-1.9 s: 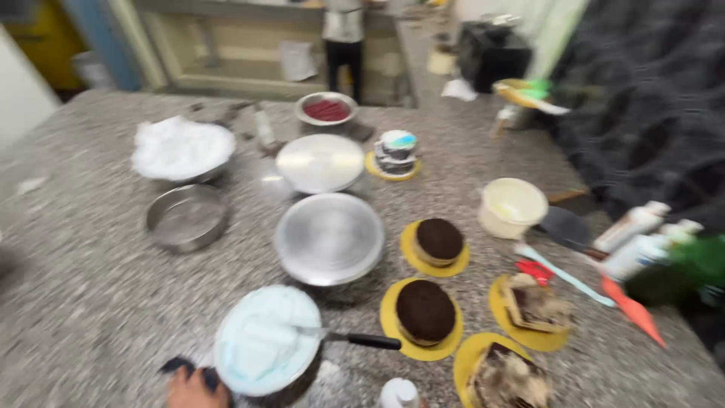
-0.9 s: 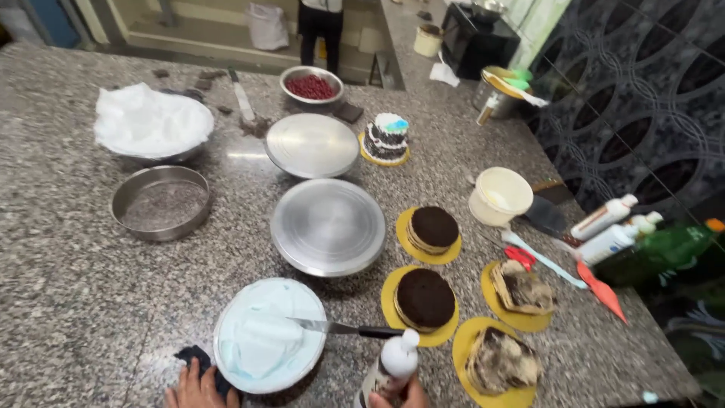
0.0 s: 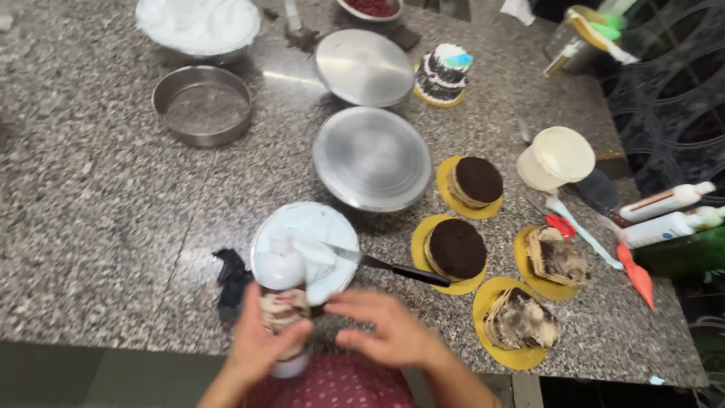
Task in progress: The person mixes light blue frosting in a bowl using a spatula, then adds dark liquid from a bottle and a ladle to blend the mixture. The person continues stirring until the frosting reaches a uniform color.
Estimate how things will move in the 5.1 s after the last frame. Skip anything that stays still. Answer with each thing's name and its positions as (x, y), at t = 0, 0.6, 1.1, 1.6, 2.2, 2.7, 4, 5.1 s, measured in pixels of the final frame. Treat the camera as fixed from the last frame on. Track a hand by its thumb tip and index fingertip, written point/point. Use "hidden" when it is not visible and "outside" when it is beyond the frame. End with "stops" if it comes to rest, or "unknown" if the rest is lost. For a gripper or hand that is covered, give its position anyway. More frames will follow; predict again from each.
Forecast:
white squeeze bottle with brown label: (283, 304) (239, 335) (299, 344) (310, 361) (229, 292) (214, 213) (205, 200) (205, 200)
long metal spatula with black handle: (374, 262) (402, 269) (357, 262) (369, 260) (385, 264) (404, 269) (407, 276) (437, 283)
left hand: (307, 325)/(274, 281) (239, 346)/(234, 302) (297, 349)/(308, 302) (312, 390)/(324, 316) (249, 309)/(226, 269) (233, 208)/(189, 181) (219, 226)/(175, 209) (262, 309)/(266, 302)
right hand: (342, 328)/(337, 295) (439, 293)/(439, 290) (387, 307)/(389, 288) (384, 281)/(375, 261) (388, 310)/(397, 291) (392, 316)/(402, 300) (393, 317)/(403, 301) (425, 328)/(430, 310)

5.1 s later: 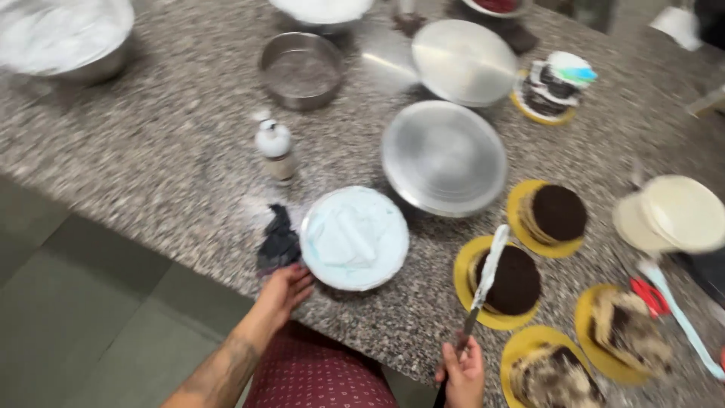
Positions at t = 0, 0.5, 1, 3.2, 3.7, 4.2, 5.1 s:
long metal spatula with black handle: (475, 308) (458, 310) (403, 330) (358, 282) (341, 288) (339, 292) (311, 295)
crumpled black cloth: (278, 244) (203, 205) stops
bowl of light blue frosting: (355, 238) (355, 238) (355, 238) (355, 238) (355, 238) (328, 259) (328, 258)
left hand: (295, 270)/(302, 266) (179, 210)/(175, 210) (289, 250)/(310, 272) unknown
right hand: (445, 347)/(457, 332) (420, 331)/(434, 324) (361, 349)/(378, 348) (354, 281)/(369, 268) (343, 286)/(347, 275) (338, 286)/(338, 283) (307, 290)/(310, 285)

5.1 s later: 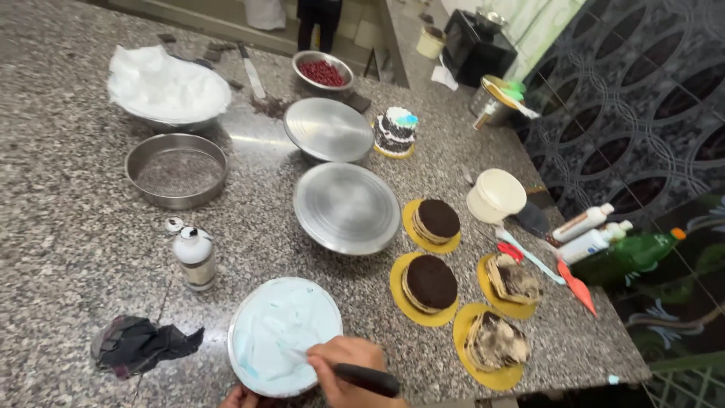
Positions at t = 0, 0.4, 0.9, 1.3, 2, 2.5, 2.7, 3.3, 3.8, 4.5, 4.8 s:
white squeeze bottle with brown label: (195, 260) (195, 260) (195, 260) (195, 260) (212, 277) (206, 313) (243, 294) (224, 317) (269, 262) (186, 281) (170, 319)
long metal spatula with black handle: (317, 365) (319, 373) (332, 374) (366, 365) (435, 403) (449, 398) (456, 396) (467, 405) outside (468, 399) (461, 388)
left hand: (259, 377)/(262, 367) (259, 374)/(259, 370) (259, 375)/(259, 374) (220, 359)/(223, 359) (213, 291)/(216, 251) (228, 325)/(251, 303) (264, 310)/(278, 292) (243, 341)/(265, 315) (283, 285)/(293, 268) (223, 292)/(220, 283) (207, 332)/(204, 323)
right hand: (311, 362)/(312, 357) (314, 373)/(313, 363) (347, 372)/(346, 367) (393, 363)/(386, 356) (451, 397)/(437, 385) (460, 387)/(445, 376) (469, 385)/(454, 376) (479, 395)/(465, 386) (494, 406)/(480, 396) (484, 390)/(471, 381) (478, 379)/(463, 371)

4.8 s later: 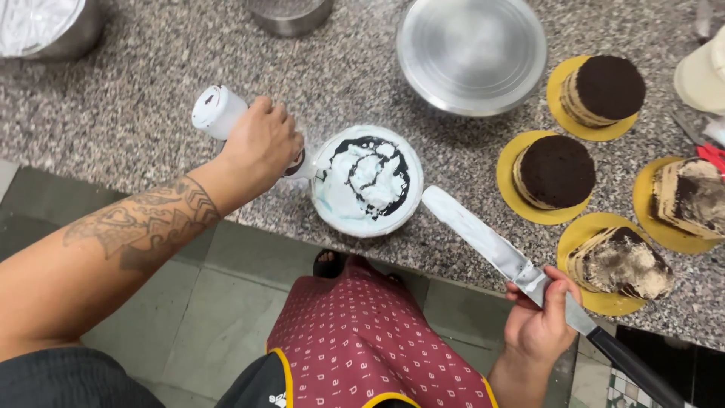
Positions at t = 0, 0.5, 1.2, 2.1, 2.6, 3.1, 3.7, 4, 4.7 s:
white squeeze bottle with brown label: (249, 131) (273, 173) (280, 121) (289, 88) stops
long metal spatula with black handle: (542, 288) (541, 290) (544, 292) (432, 234) (402, 224) (403, 245) (384, 245) (417, 233) (430, 233)
left hand: (283, 153)/(282, 144) (305, 192)/(309, 179) (285, 143)/(282, 96) (313, 194)/(285, 155) (334, 229)/(318, 179) (356, 229)/(340, 181) (367, 234)/(342, 182) (367, 230)/(336, 174) (367, 234)/(326, 172)
right hand: (568, 287)/(553, 273) (568, 286)/(550, 272) (561, 287)/(548, 270) (435, 242)/(436, 223) (400, 235)/(390, 222) (409, 254)/(403, 246) (383, 251)/(376, 249) (411, 241)/(406, 239) (429, 237)/(423, 234)

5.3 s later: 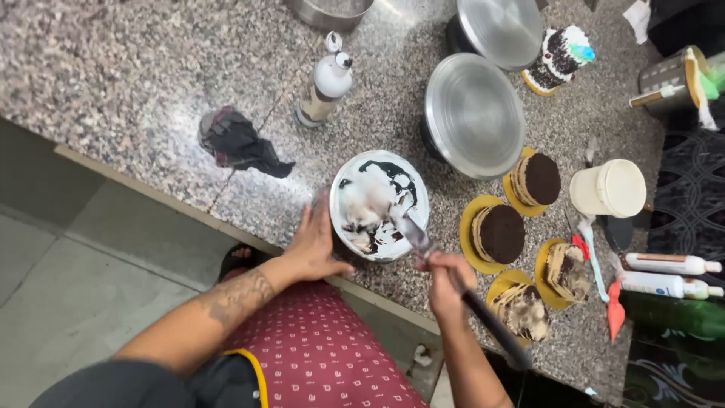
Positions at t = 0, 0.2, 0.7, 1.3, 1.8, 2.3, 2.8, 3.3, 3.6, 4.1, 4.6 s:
long metal spatula with black handle: (428, 249) (381, 269) (423, 257) (426, 247) (367, 274) (430, 249) (373, 273) (426, 244) (414, 255) (381, 273) (412, 250)
left hand: (356, 269)/(336, 194) (367, 266)/(356, 208) (352, 262)/(330, 192) (349, 269)/(332, 197) (353, 258)/(339, 197) (347, 276)/(331, 204) (353, 263)/(336, 198) (347, 275)/(328, 201) (346, 285)/(327, 214) (345, 260)/(329, 196) (344, 278)/(329, 215)
right hand: (417, 263)/(415, 266) (395, 267)/(393, 271) (411, 265)/(409, 269) (412, 255)/(411, 260) (390, 275)/(385, 279) (413, 262)/(413, 264) (389, 267)/(386, 270) (421, 257)/(417, 261) (407, 260)/(405, 263) (371, 273)/(368, 280) (404, 255)/(404, 258)

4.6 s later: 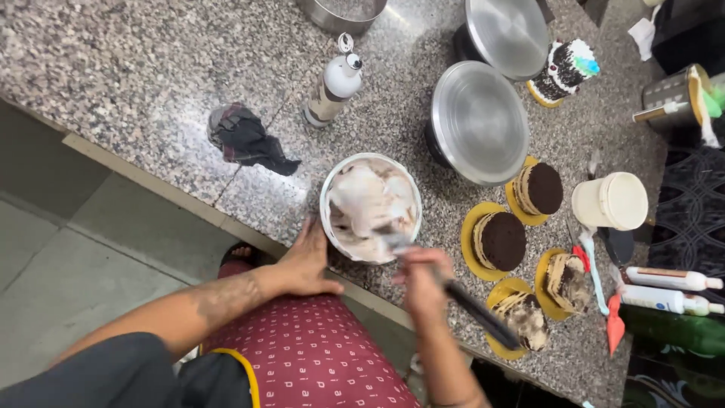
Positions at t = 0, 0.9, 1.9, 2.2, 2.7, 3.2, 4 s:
long metal spatula with black handle: (415, 254) (368, 269) (365, 275) (370, 273) (428, 265) (371, 275) (415, 261)
left hand: (347, 280)/(333, 217) (345, 264)/(335, 199) (350, 275)/(342, 207) (352, 263)/(344, 202) (341, 286)/(331, 211) (351, 265)/(342, 198) (343, 282)/(341, 218)
right hand: (407, 258)/(406, 262) (378, 266)/(379, 270) (381, 274)/(379, 275) (388, 276)/(386, 278) (411, 271)/(408, 272) (390, 277)/(386, 280) (413, 267)/(412, 268)

